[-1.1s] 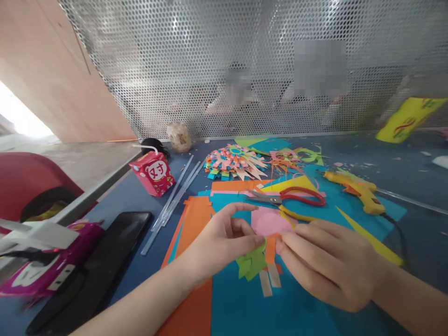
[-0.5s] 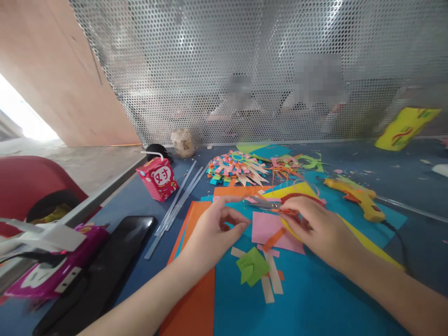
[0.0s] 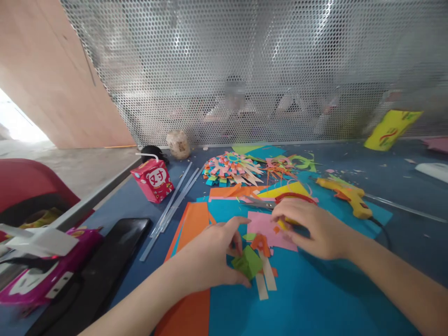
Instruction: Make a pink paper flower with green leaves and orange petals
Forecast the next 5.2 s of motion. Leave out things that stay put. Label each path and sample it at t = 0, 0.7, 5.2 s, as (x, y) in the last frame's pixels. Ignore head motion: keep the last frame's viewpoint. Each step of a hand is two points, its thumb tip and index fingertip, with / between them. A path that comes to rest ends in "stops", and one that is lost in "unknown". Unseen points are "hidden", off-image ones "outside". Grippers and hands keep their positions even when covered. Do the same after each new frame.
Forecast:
small green paper leaf: hidden (232, 226) (240, 219)
yellow hot glue gun: (346, 194) (346, 194) (291, 196)
left hand: (253, 291)/(252, 226) (233, 227)/(233, 203) (241, 217)/(233, 203)
right hand: (285, 227)/(274, 223) (270, 229)/(267, 231) (286, 209)/(294, 203)

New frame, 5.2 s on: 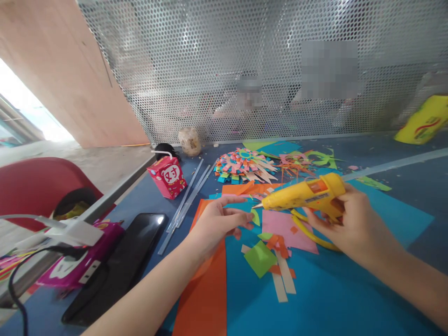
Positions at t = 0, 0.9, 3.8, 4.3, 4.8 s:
small green paper leaf: (255, 217) (255, 215) (247, 205) stops
yellow hot glue gun: (311, 194) (313, 195) (383, 196) stops
left hand: (256, 215)/(247, 201) (259, 210)/(244, 198) (248, 205)/(232, 190) (251, 208)/(234, 192) (247, 206)/(234, 190)

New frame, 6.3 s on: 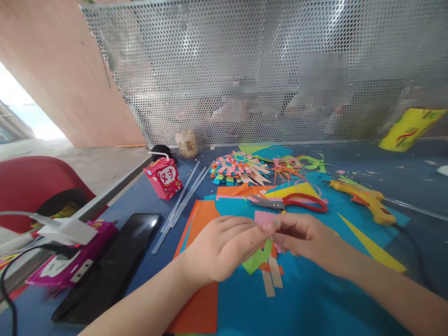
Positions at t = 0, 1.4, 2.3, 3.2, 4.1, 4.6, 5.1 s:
pink paper flower with orange petals: (275, 249) (275, 249) (275, 249) (275, 249) (267, 238) (276, 215) (278, 219)
small green paper leaf: hidden (261, 227) (267, 219) (247, 204) (249, 207) (240, 197) (248, 203)
left hand: (254, 246)/(280, 226) (263, 238)/(252, 202) (269, 230)/(254, 201) (246, 207)/(244, 206) (245, 208)/(245, 206) (236, 198)/(234, 198) (243, 203)/(241, 202)
right hand: (268, 235)/(271, 243) (270, 230)/(265, 235) (271, 225)/(277, 234) (277, 254)/(259, 232) (276, 237)/(263, 231) (281, 202)/(278, 206) (277, 219)/(274, 213)

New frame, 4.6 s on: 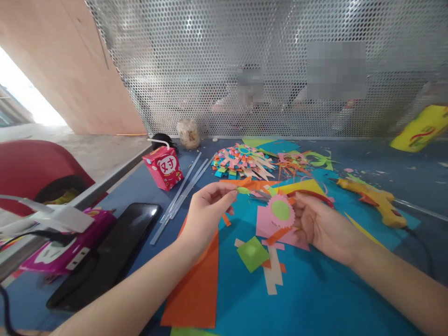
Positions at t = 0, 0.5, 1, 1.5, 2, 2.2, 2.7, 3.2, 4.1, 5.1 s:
pink paper flower with orange petals: (280, 211) (282, 215) (281, 236) (285, 240) (283, 240) (283, 239) (283, 237) (281, 223) (277, 225) (281, 220)
small green paper leaf: (243, 190) (251, 198) (260, 209) (288, 244) (296, 261) (296, 260) (296, 259) (271, 213) (261, 213) (262, 211)
left hand: (239, 191)/(237, 191) (247, 198)/(244, 196) (255, 215)/(258, 214) (272, 247)/(301, 253) (282, 264)/(324, 271) (279, 264)/(318, 271) (280, 262)/(309, 271) (255, 212)/(265, 207) (259, 206)/(257, 192) (252, 200)/(245, 189)
right hand: (286, 198)/(283, 202) (283, 216)/(279, 210) (290, 238)/(290, 236) (300, 249)/(298, 246) (305, 247)/(296, 246) (305, 246)/(296, 246) (305, 243)/(295, 244) (283, 229)/(282, 221) (274, 226)/(273, 223) (280, 222)/(280, 223)

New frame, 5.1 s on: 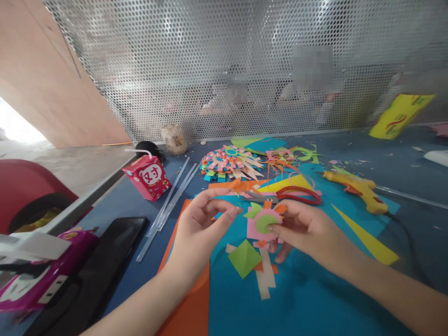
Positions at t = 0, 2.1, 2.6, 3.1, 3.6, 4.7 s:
pink paper flower with orange petals: (266, 224) (271, 210) (273, 211) (277, 218) (268, 231) (270, 233)
small green paper leaf: (250, 215) (258, 222) (261, 224) (261, 206) (251, 221) (256, 259)
right hand: (267, 224)/(268, 225) (290, 214)/(280, 217) (292, 217)/(282, 217) (271, 223)/(273, 221) (265, 234)/(261, 230) (310, 262)/(274, 248)

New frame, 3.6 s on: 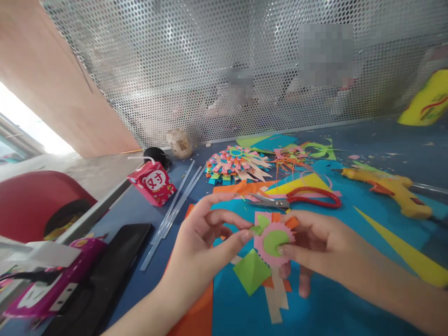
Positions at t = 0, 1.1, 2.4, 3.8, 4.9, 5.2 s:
pink paper flower with orange petals: (276, 243) (279, 245) (273, 237) (274, 230) (276, 236) (277, 237)
small green paper leaf: (256, 231) (262, 277) (252, 228) (256, 223) hidden hidden
left hand: (254, 230)/(235, 201) (273, 261)/(264, 230) (256, 232)/(241, 204) (257, 256)/(244, 199) (243, 240)/(250, 213) (258, 272)/(255, 216)
right hand: (272, 246)/(269, 240) (329, 286)/(284, 265) (271, 236)/(272, 235) (271, 229)/(277, 230) (288, 226)/(282, 225) (287, 226)/(281, 224)

